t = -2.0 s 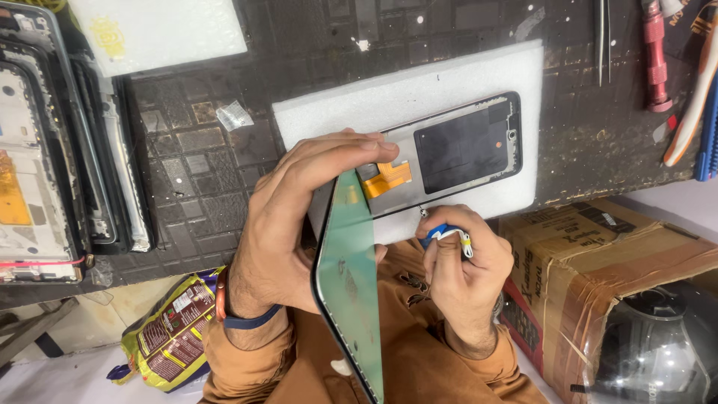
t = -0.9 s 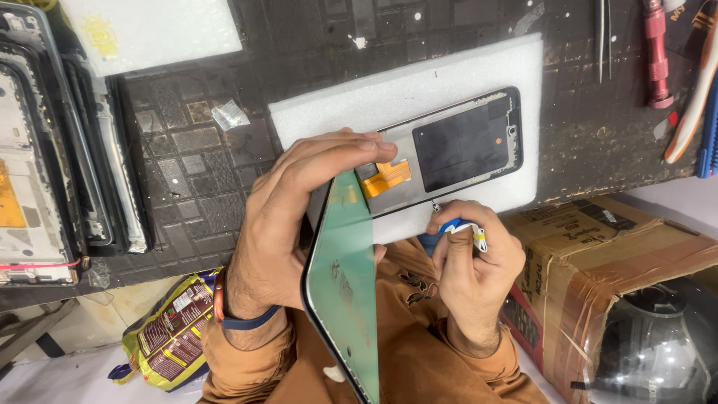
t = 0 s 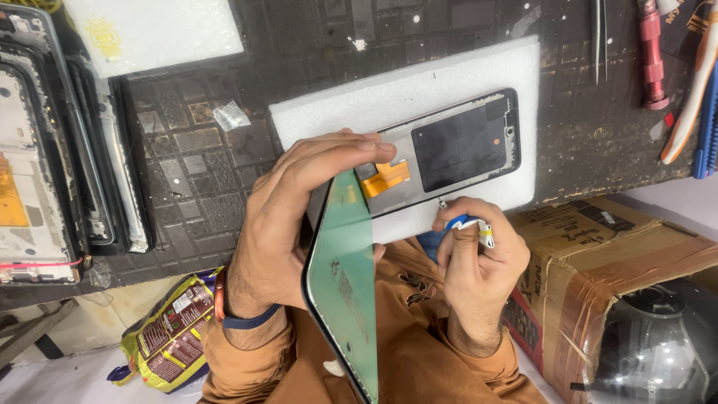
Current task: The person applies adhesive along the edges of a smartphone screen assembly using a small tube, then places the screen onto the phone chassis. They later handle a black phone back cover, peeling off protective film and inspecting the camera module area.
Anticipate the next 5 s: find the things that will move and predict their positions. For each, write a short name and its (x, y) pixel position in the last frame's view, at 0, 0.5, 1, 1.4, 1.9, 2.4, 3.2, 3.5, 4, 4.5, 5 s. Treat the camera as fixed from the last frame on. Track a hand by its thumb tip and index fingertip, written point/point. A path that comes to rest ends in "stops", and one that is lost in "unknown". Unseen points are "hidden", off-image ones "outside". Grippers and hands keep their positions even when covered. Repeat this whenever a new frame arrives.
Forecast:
blue and white glue tube: (466, 222) (471, 219) (477, 216) (481, 215) (487, 213) (492, 212) (498, 210) (500, 215) (517, 204) (504, 192) (502, 190)
right hand: (461, 210)/(446, 211) (466, 209)/(451, 212) (472, 206)/(456, 208) (479, 205)/(461, 206) (484, 204)/(468, 206) (489, 202)/(474, 201) (495, 200)/(477, 199) (494, 208)/(478, 207) (518, 199)/(503, 188) (507, 183)/(485, 180) (507, 178)/(483, 180)

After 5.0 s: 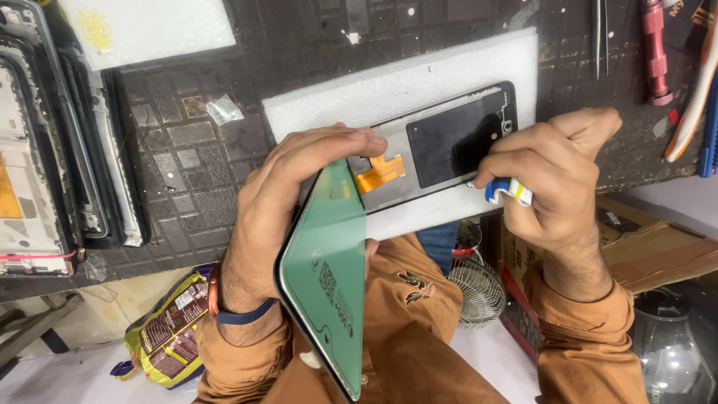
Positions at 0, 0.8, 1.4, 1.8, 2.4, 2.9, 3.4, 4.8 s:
phone screen with green backing film: (326, 269) (325, 269) (324, 269) (320, 271) (316, 271) (311, 271) (308, 272) (305, 272)
blue and white glue tube: (504, 189) (501, 188) (508, 190) (510, 190) (511, 188) (513, 189) (519, 188) (523, 185)
right hand: (509, 177)/(485, 179) (508, 177)/(486, 179) (513, 176)/(491, 178) (516, 176)/(493, 174) (516, 180)/(496, 174) (518, 181)/(498, 174) (521, 178)/(502, 173) (529, 176)/(510, 172)

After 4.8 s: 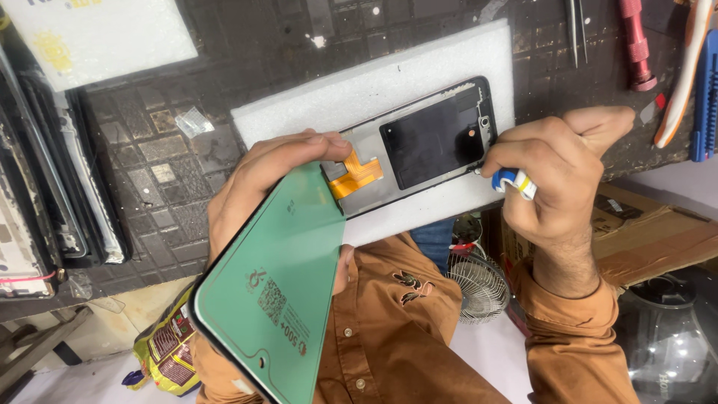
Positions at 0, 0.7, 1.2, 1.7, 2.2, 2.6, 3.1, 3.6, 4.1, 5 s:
phone screen with green backing film: (275, 285) (272, 287) (270, 279) (273, 269) stops
blue and white glue tube: (509, 180) (516, 181) (516, 176) (522, 172) (525, 170) (530, 168) (531, 166) (535, 164) (535, 159) (533, 152)
left hand: (359, 238)/(326, 143) (359, 238)/(322, 142) (353, 243)/(322, 146) stops
right hand: (515, 171)/(495, 167) (521, 174)/(503, 170) (525, 168)/(501, 164) (529, 167)/(507, 161) (533, 163)/(509, 158) (540, 164)/(513, 158) (542, 165)/(515, 158) (547, 159)/(519, 154) (550, 152)/(525, 154) (546, 147)/(520, 146)

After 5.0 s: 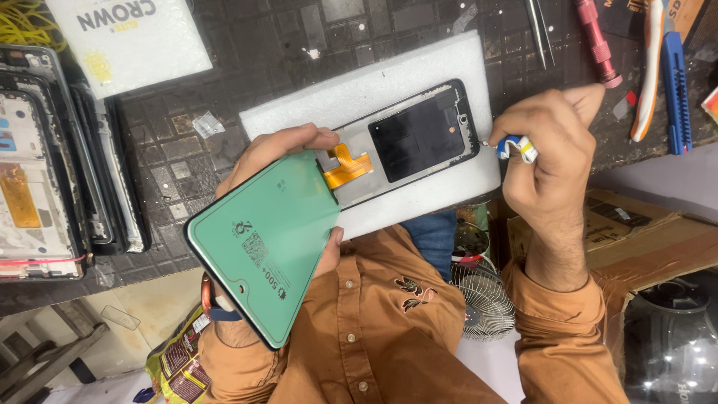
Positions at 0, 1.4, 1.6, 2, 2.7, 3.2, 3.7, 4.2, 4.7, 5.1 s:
phone screen with green backing film: (267, 240) (284, 227) (294, 223) (311, 227) (324, 229) (324, 230) (322, 233) stops
blue and white glue tube: (513, 145) (651, 110) (571, 128) (386, 164) (353, 152) (350, 157) (358, 153) (362, 151) (371, 148) (377, 146)
left hand: (344, 226)/(314, 132) (345, 233)/(321, 127) (347, 226)/(317, 118) stops
right hand: (524, 140)/(500, 139) (645, 102)/(636, 102) (551, 124)/(564, 99) (382, 156)/(370, 138) (373, 143)/(348, 126) (366, 135)/(342, 133) (370, 137)/(350, 131) (366, 128)/(355, 128) (381, 125)/(365, 124) (390, 126)/(371, 122)

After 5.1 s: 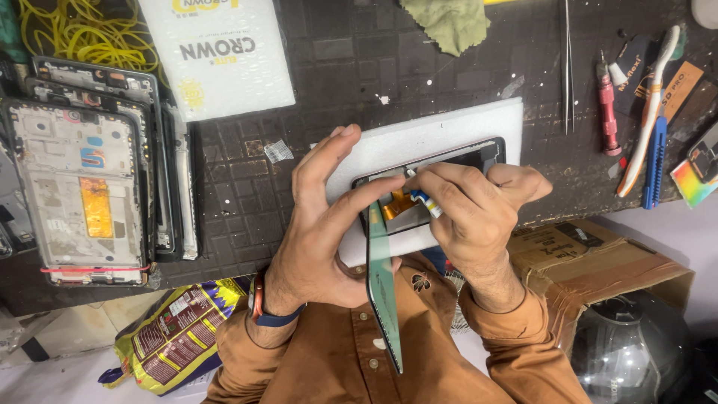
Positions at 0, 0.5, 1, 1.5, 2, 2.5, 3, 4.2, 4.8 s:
phone screen with green backing film: (383, 281) (379, 282) (377, 280) (376, 280) (365, 278) (371, 277) (370, 274) (368, 278) (367, 282)
blue and white glue tube: (423, 199) (428, 198) (434, 197) (493, 220) (518, 274) (508, 262) (496, 257) (492, 165) (488, 165)
open phone chassis with black battery: (426, 185) (426, 185) (426, 185) (426, 185) (426, 185) (422, 190) (423, 189) (410, 187) (410, 187)
left hand: (397, 260)/(397, 183) (397, 259)/(397, 185) (394, 259)/(395, 185) (398, 262)/(398, 188) (400, 267)/(403, 202) (407, 268)/(407, 211) (409, 271)/(403, 212) (405, 253)/(392, 195) (406, 256)/(392, 199)
right hand: (436, 183)/(422, 178) (447, 182)/(427, 178) (459, 184)/(432, 172) (492, 205)/(477, 203) (514, 264)/(518, 261) (513, 257)/(508, 246) (498, 250)/(496, 240) (501, 158)/(486, 147) (495, 158)/(483, 148)

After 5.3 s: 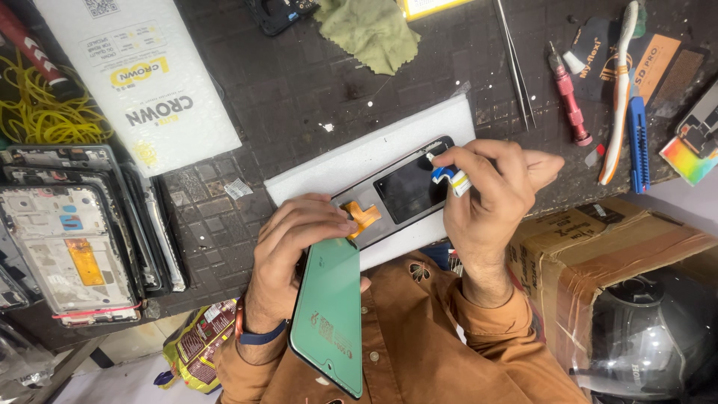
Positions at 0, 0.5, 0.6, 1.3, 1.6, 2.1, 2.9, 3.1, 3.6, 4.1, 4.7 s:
phone screen with green backing film: (329, 312) (329, 312) (328, 312) (327, 314) (329, 317) (334, 315) (337, 321) (338, 319) (331, 311) (373, 276) (425, 251)
blue and white glue tube: (449, 175) (451, 173) (451, 172) (499, 207) (489, 256) (482, 250) (454, 282) (439, 287) (463, 275) (479, 266) (488, 255)
open phone chassis with black battery: (385, 201) (385, 201) (385, 201) (385, 201) (385, 201) (389, 200) (395, 195) (394, 195) (389, 204) (387, 200) (400, 179)
left hand: (374, 277)/(346, 228) (374, 276)/(346, 227) (374, 275)/(346, 227) (373, 277)/(346, 231) (377, 282)/(350, 239) (382, 297)/(353, 253) (386, 308)/(362, 268) (385, 310)/(365, 266) (392, 286)/(358, 233) (386, 284)/(370, 236) (402, 282)/(390, 226)
right hand: (459, 169)/(440, 160) (465, 174)/(441, 158) (466, 174)/(442, 156) (503, 191)/(497, 182) (491, 245)/(490, 233) (487, 239)/(487, 232) (455, 259)/(455, 272) (447, 271)/(442, 277) (467, 268)/(458, 256) (484, 262)/(472, 253) (490, 252)/(480, 244)

